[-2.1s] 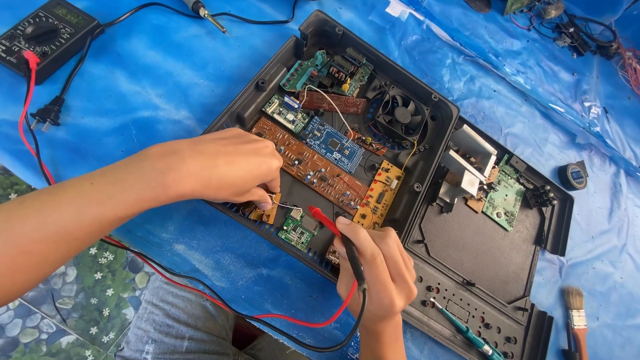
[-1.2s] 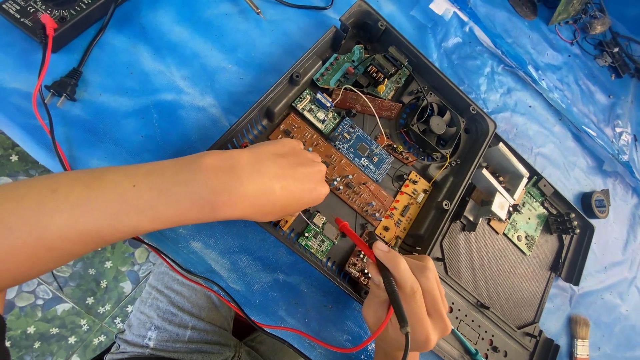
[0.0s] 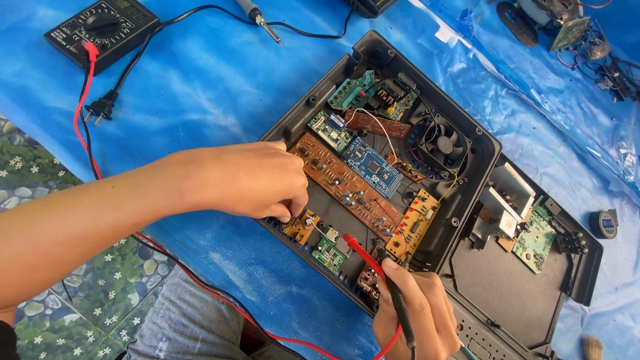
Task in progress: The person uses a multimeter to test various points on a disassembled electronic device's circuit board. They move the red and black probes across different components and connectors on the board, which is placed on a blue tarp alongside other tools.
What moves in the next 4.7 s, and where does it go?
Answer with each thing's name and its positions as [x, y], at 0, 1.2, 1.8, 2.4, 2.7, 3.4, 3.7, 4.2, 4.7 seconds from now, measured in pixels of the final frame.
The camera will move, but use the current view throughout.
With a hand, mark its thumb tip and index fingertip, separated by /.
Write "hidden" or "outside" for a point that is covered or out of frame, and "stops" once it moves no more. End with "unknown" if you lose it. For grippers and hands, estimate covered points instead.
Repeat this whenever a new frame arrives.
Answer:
red multimeter probe: [364, 255] [316, 244] [319, 242] [317, 242] [325, 247] [310, 238] [302, 237] [314, 236] [299, 220]
black multimeter probe: [398, 303] [295, 209] [299, 211] [289, 210] [275, 205] [249, 175] [264, 177] [258, 166] [244, 160]
left hand: [286, 219]/[284, 219] [300, 228]/[312, 216] [293, 223]/[296, 216] [298, 228]/[292, 222] [296, 228]/[303, 215] [262, 188]/[265, 178] [275, 187]/[271, 184] [275, 178]/[270, 175] [258, 170]/[254, 171]
right hand: [379, 276]/[384, 262] [322, 254]/[326, 249] [324, 251]/[328, 248] [318, 252]/[322, 248] [326, 277]/[329, 263] [338, 258]/[334, 249] [322, 254]/[319, 247] [340, 259]/[337, 248] [314, 246]/[313, 234]

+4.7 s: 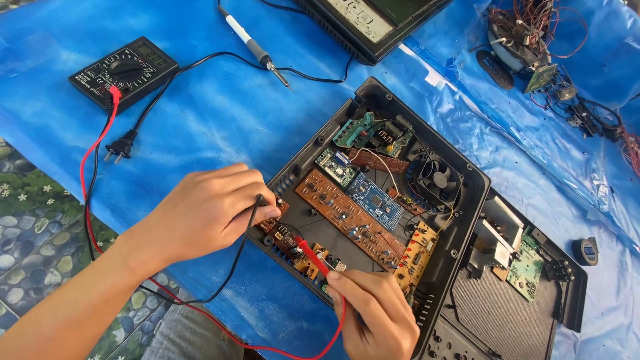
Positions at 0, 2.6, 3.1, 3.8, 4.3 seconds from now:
red multimeter probe: [316, 260] outside [458, 359] [395, 116] [383, 112]
black multimeter probe: [262, 202] [246, 176] [232, 144] [386, 93] [376, 98]
left hand: [276, 212]/[270, 212] [213, 189]/[226, 175] [212, 164]/[218, 139] [405, 70]/[386, 76] [367, 85]/[370, 91]
right hand: [330, 286]/[330, 275] outside outside [411, 95]/[408, 112] [400, 97]/[390, 107]

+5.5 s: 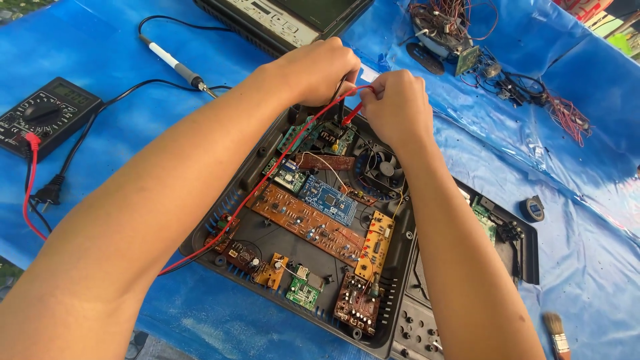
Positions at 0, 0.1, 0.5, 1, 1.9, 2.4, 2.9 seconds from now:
red multimeter probe: [354, 112] [355, 111] [361, 127] [358, 122] [363, 105] [461, 227] [562, 353]
black multimeter probe: [340, 106] [340, 107] [353, 97] [330, 110] [279, 117] [198, 172] [440, 325]
left hand: [352, 88]/[341, 91] [353, 90]/[342, 91] [363, 87]/[353, 81] [336, 99]/[330, 97] [271, 114]/[275, 114] [137, 238]/[155, 196] [457, 326]/[462, 316]
right hand: [366, 93]/[369, 110] [369, 96]/[367, 111] [373, 124]/[368, 123] [375, 110]/[370, 108] [364, 97]/[367, 108] unknown

